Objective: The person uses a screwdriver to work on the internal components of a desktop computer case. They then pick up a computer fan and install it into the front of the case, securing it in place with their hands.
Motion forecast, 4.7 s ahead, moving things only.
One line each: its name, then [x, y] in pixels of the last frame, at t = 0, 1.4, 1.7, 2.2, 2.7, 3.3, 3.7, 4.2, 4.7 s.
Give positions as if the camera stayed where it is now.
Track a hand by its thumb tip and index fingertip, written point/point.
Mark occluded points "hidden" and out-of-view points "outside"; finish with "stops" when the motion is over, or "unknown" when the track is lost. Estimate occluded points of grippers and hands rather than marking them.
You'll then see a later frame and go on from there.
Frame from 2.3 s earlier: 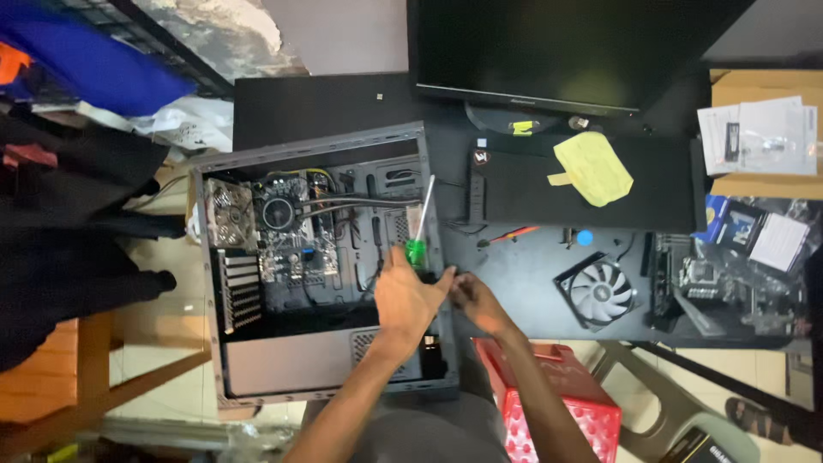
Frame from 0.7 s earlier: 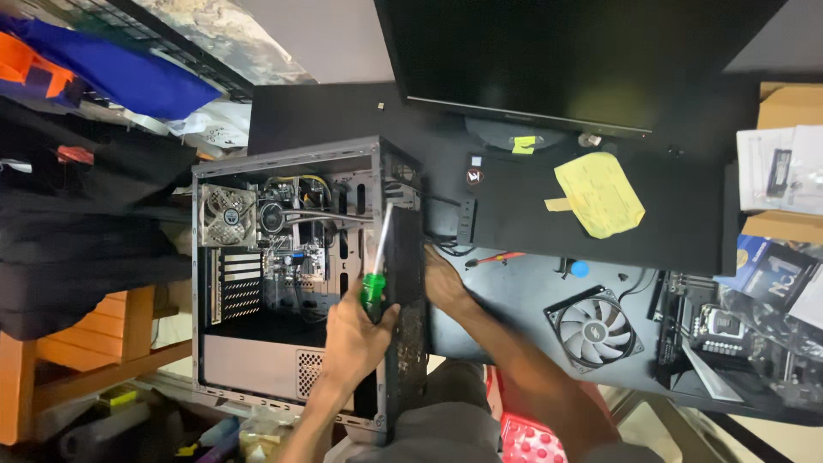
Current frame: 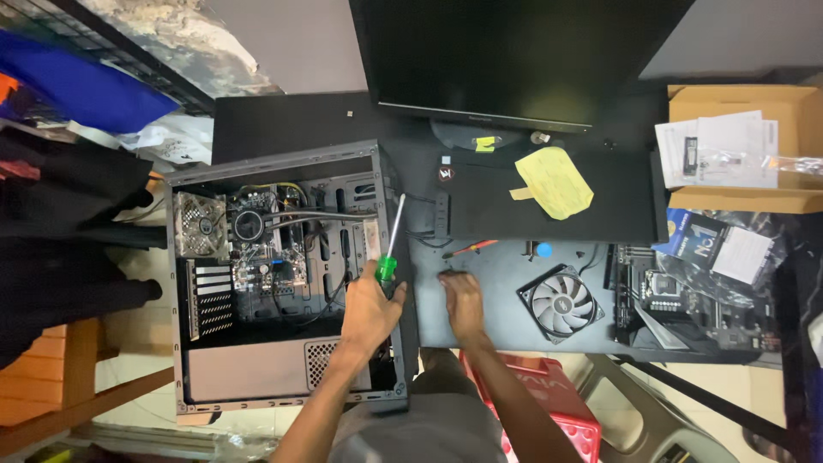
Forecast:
green-handled screwdriver: [390, 253] [326, 277] [331, 279] [333, 280] [293, 292] [191, 317] [187, 308] [208, 297] [211, 292]
small screw: hidden hidden hidden [482, 265] [384, 246] [219, 269] [217, 257] [223, 243] [210, 240]
left hand: [404, 288]/[391, 276] [340, 304]/[334, 310] [349, 304]/[342, 311] [350, 306]/[341, 313] [291, 310]/[283, 323] [186, 339]/[178, 349] [182, 327]/[179, 338] [203, 315]/[200, 326] [206, 310]/[202, 322]
right hand: [444, 280]/[436, 277] [430, 259]/[428, 256] [451, 268]/[451, 268] [480, 265]/[485, 263] [384, 251]/[391, 242] [220, 262]/[240, 269] [218, 245]/[233, 262] [221, 229]/[239, 249] [208, 228]/[221, 244]

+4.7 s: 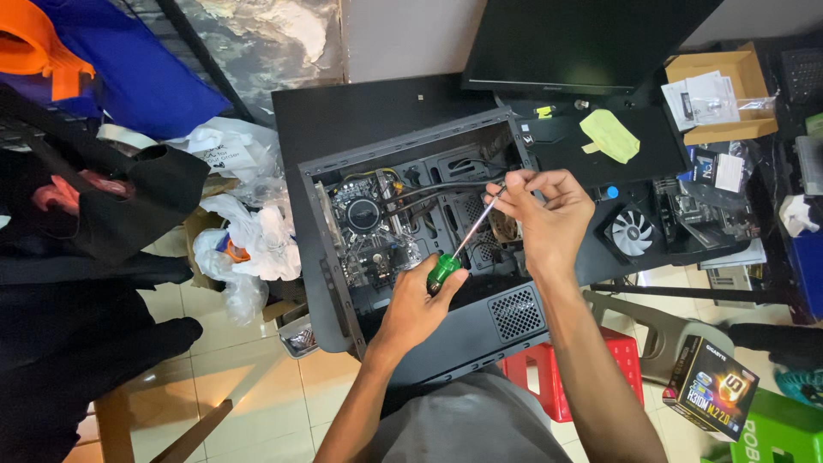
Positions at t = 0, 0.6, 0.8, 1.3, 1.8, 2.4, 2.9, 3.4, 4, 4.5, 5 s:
green-handled screwdriver: [457, 253] [430, 263] [435, 254] [436, 226] [434, 219] [433, 217] [435, 215] [437, 215] [438, 220] [445, 209] [441, 211]
small screw: [504, 186] [463, 216] [463, 218] [468, 210] [471, 210] [466, 208] [468, 207] [471, 208] [471, 212] hidden hidden
left hand: [461, 271]/[447, 287] [438, 275]/[419, 281] [433, 269]/[421, 265] [425, 244]/[421, 232] [421, 238]/[424, 217] [417, 234]/[421, 219] [421, 231]/[424, 216] [423, 232]/[427, 215] [425, 235]/[427, 220] [432, 224]/[437, 205] [430, 230]/[437, 211]
right hand: [506, 174]/[522, 186] [467, 216]/[466, 210] [466, 216]/[458, 213] [469, 213]/[465, 209] [472, 212]/[471, 207] [469, 209]/[468, 204] [470, 209]/[468, 204] [472, 211]/[472, 205] [470, 213]/[471, 209] [473, 211]/[468, 206] [448, 236]/[434, 203]

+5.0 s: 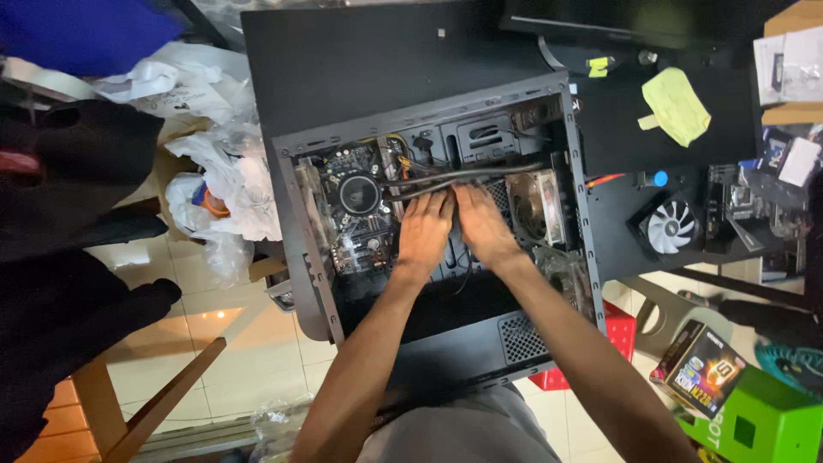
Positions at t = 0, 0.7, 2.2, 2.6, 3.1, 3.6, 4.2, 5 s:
left hand: [443, 213]/[453, 192] [436, 207]/[433, 194] [449, 203]/[447, 191] [442, 198]/[443, 200] [443, 208]/[444, 190] [448, 206]/[447, 198] stops

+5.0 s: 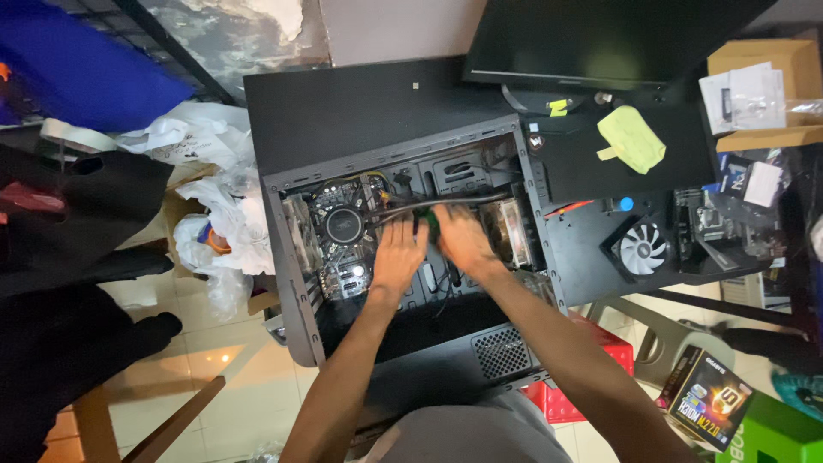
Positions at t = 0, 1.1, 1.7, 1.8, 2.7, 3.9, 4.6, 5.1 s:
green-handled screwdriver: [430, 221] [433, 221] [429, 225] [429, 233] [573, 226] [570, 213] [559, 249] [575, 248]
left hand: [421, 229]/[422, 221] [423, 229]/[422, 224] [417, 233]/[411, 227] [417, 245]/[412, 240] [536, 203]/[497, 216] [535, 227]/[495, 222] [633, 297]/[623, 279] [421, 255]/[403, 239]
right hand: [440, 236]/[438, 212] [441, 227]/[435, 216] [441, 229]/[433, 214] [440, 236]/[431, 220] [570, 240]/[568, 222] [558, 221]/[566, 222] [559, 262]/[568, 250] [568, 244]/[573, 225]

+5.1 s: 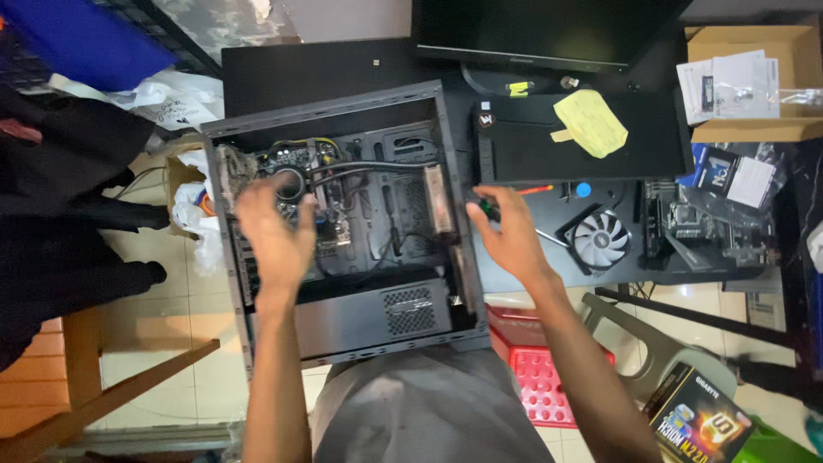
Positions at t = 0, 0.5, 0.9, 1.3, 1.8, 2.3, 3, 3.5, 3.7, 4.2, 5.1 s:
left hand: [312, 201]/[287, 180] [244, 217]/[210, 203] [244, 208]/[233, 231] [224, 198]/[226, 238] [215, 189]/[221, 236] [216, 191]/[221, 233] [217, 193]/[220, 241] [214, 194]/[219, 240] [213, 194]/[221, 239] [215, 195]/[218, 239] [399, 233]/[393, 209]
right hand: [471, 209]/[478, 191] [428, 199]/[464, 170] [410, 178]/[447, 183] [436, 166]/[474, 189] [395, 161]/[455, 179] [414, 181]/[477, 173] [410, 193]/[450, 134] [422, 188]/[461, 139] [418, 191]/[457, 138] [419, 207]/[403, 156] [431, 193]/[434, 150]

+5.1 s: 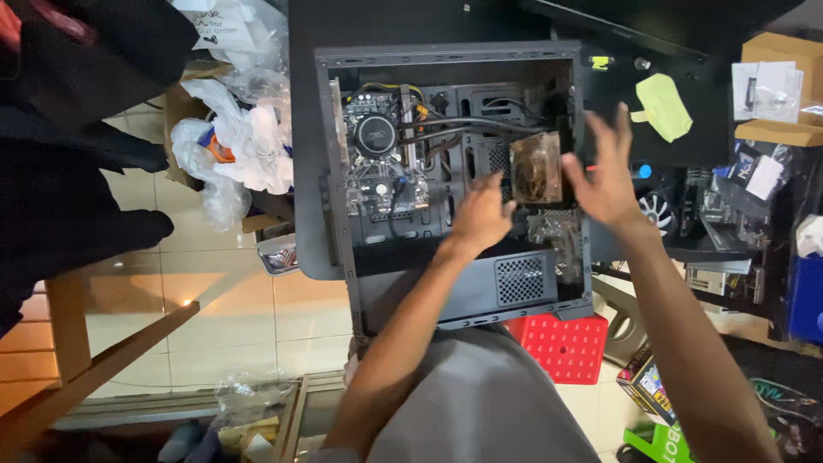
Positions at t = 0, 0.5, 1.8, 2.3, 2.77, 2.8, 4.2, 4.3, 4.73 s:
left hand: [514, 200]/[500, 173] [540, 178]/[527, 162] [540, 188]/[517, 177] [532, 185]/[529, 163] [518, 195]/[516, 167] [521, 196]/[518, 163] [532, 188]/[529, 154] [529, 176]/[526, 150] [517, 172]/[521, 156]
right hand: [564, 161]/[581, 116] [579, 157]/[583, 153] stops

